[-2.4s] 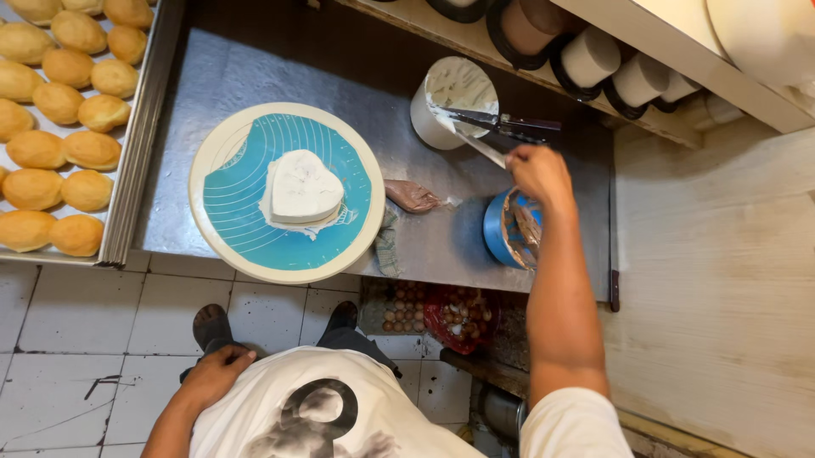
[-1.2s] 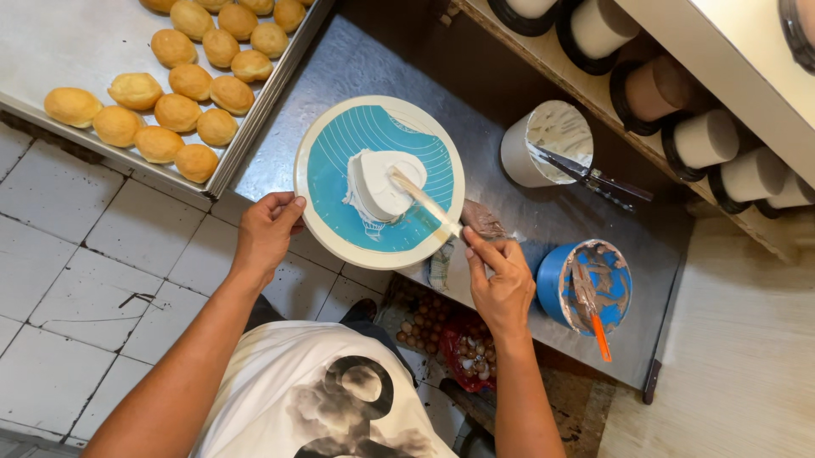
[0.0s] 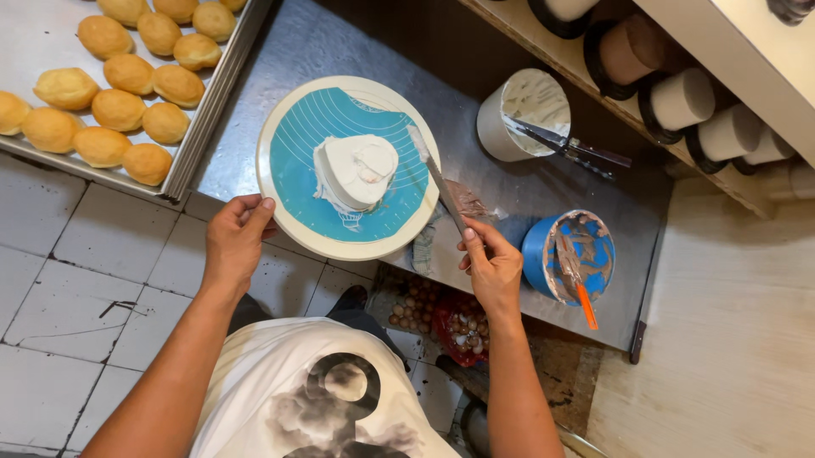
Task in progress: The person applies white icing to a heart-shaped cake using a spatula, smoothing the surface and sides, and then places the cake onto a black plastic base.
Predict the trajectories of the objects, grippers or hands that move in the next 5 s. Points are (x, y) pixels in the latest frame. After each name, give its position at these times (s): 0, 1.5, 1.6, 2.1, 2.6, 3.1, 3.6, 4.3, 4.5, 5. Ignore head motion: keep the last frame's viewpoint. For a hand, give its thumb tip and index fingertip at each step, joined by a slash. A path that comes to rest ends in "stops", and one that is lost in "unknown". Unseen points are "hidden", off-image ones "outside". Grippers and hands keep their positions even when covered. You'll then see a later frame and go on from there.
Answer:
black-handled narrow icing knife: (450, 204) (545, 331) (530, 321) (558, 317) (482, 307) (478, 290) (522, 227) stops
black-handled metal icing spatula: (560, 149) (560, 149) (560, 149) (560, 149) (560, 149) (560, 149) (560, 149) (557, 144) (567, 164) (523, 200)
grey wiping cloth: (424, 248) (436, 232) (430, 225) (425, 239) (407, 263) (418, 286) (429, 258) (428, 238) stops
left hand: (272, 208)/(272, 207) (439, 263)/(447, 239) (430, 257)/(441, 239) (421, 264)/(424, 234) (415, 271)/(416, 255) (424, 277)/(430, 268) (442, 252)/(436, 234) (349, 281)/(345, 273) (310, 279)/(312, 272) (288, 270)/(291, 263)
right hand: (469, 239)/(465, 227) (523, 359)/(528, 347) (518, 348)/(519, 338) (535, 335)/(551, 337) (463, 351)/(466, 345) (464, 312)/(473, 310) (443, 276)/(445, 267) (596, 176)/(599, 172) (589, 210)/(596, 204) (534, 250)/(535, 255)

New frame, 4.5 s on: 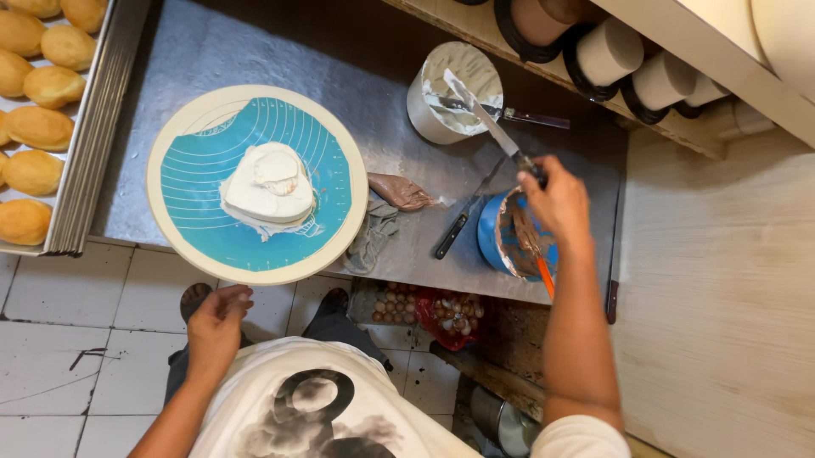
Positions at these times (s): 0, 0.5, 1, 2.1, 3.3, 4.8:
heart-shaped white iced cake: (269, 186) (269, 186) (269, 186) (263, 185) (267, 180) (250, 174)
black-handled metal icing spatula: (500, 136) (462, 182) (519, 147) (348, 214) (349, 241) (343, 234)
left hand: (244, 306)/(246, 297) (217, 301)/(220, 293) (229, 352)/(226, 351) (163, 234)/(168, 227) (223, 277)/(229, 280) (215, 274)/(222, 277)
right hand: (524, 183)/(532, 176) (475, 235)/(480, 238) (555, 172)/(554, 164) (399, 254)/(391, 236) (387, 276)/(385, 259) (376, 277)/(375, 259)

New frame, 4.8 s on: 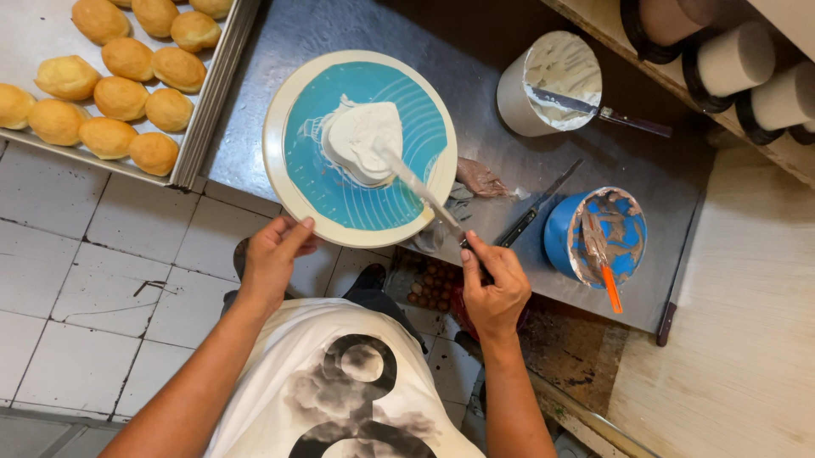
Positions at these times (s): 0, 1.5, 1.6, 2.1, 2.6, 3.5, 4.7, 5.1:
heart-shaped white iced cake: (364, 140) (378, 151) (378, 149) (376, 137) (374, 139) (369, 149) (377, 138) (361, 139)
black-handled metal icing spatula: (439, 211) (434, 215) (434, 213) (457, 202) (448, 201) (430, 207) (425, 211) (564, 161)
left hand: (312, 230)/(315, 234) (315, 233)/(317, 239) (329, 242)/(329, 247) (289, 211)/(294, 218) (303, 225)/(306, 230) (310, 226)/(314, 234) (335, 248)/(335, 256) (304, 229)/(302, 228)
right hand: (466, 258)/(470, 241) (467, 260)/(468, 246) (467, 259)/(467, 244) (486, 258)/(489, 243) (475, 247)/(479, 234) (463, 252)/(465, 238) (457, 257)/(460, 244) (568, 215)/(566, 197)

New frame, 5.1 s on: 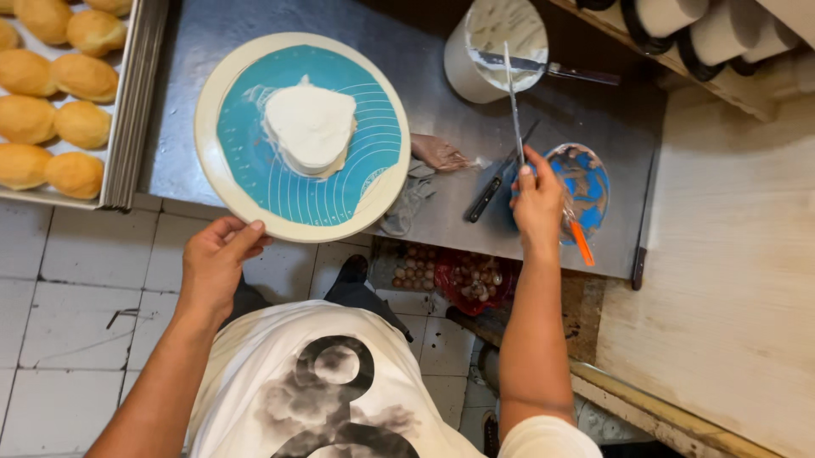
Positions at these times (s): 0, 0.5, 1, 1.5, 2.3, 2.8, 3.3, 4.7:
black-handled metal icing spatula: (516, 121) (497, 121) (499, 124) (560, 98) (507, 149) (415, 178) (405, 164) (522, 123)
left hand: (259, 230)/(258, 230) (277, 239)/(275, 240) (293, 246)/(290, 245) (275, 247)/(269, 228) (265, 228)/(265, 231) (241, 213)/(242, 213) (244, 214)/(244, 214) (266, 245)/(268, 237)
right hand: (528, 176)/(523, 158) (500, 184)/(499, 158) (505, 156)/(499, 149) (588, 136)/(592, 128) (535, 212)/(535, 197) (457, 224)/(450, 208) (448, 212)/(444, 196) (530, 173)/(528, 156)

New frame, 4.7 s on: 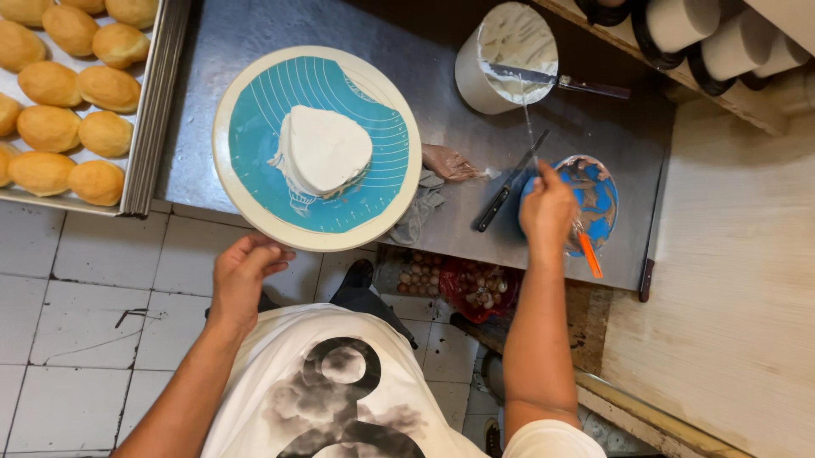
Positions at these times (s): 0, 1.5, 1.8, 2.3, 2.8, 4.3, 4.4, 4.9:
blue and cream cake turntable: (317, 149) (300, 164) (293, 155) (306, 170) (295, 160) (287, 163) (286, 164) (278, 165)
heart-shaped white iced cake: (325, 150) (321, 160) (316, 153) (323, 164) (318, 158) (311, 162) (311, 163) (297, 161)
black-handled metal icing spatula: (531, 137) (497, 88) (270, 121) (186, 104) (223, 141) (273, 164) (274, 166) (275, 179)
left hand: (278, 254)/(279, 247) (294, 250)/(296, 257) (300, 244)/(296, 258) (302, 250)/(301, 259) (319, 255)/(320, 264) (304, 253)/(304, 260) (300, 252)/(300, 258) (281, 245)/(286, 255)
right hand: (539, 186)/(537, 170) (596, 156)/(584, 126) (329, 98)/(331, 135) (239, 92)/(216, 67) (246, 109)/(258, 119) (299, 129)/(311, 151) (306, 133)/(309, 154) (296, 150)/(304, 161)

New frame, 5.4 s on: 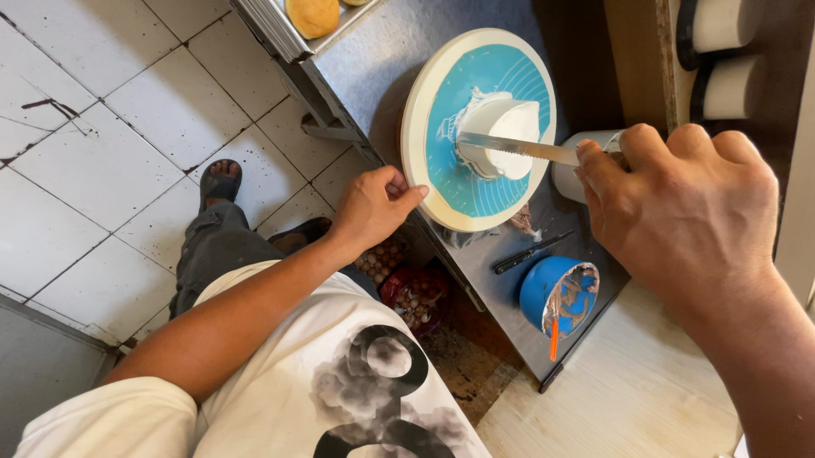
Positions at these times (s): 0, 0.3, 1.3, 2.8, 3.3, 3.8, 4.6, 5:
blue and cream cake turntable: (479, 130) (478, 129) (478, 128) (478, 129) (481, 131) (481, 132) (498, 137) (486, 130)
heart-shaped white iced cake: (499, 137) (502, 138) (507, 133) (510, 144) (513, 144) (513, 145) (527, 150) (511, 144)
black-handled metal icing spatula: (545, 151) (545, 141) (552, 142) (554, 157) (557, 180) (553, 196) (646, 245) (605, 207)
left hand: (426, 194)/(405, 203) (427, 192)/(406, 202) (440, 223)/(416, 229) (428, 198)/(409, 210) (425, 185)/(407, 200) (420, 166)/(405, 178) (421, 163)/(410, 168) (428, 218)/(412, 217)
right hand: (604, 149)/(602, 167) (614, 132)/(594, 148) (630, 143)/(601, 150) (621, 154)/(625, 192) (610, 179)/(606, 189) (610, 201)/(606, 207) (688, 289)/(693, 281) (583, 250)/(594, 239)

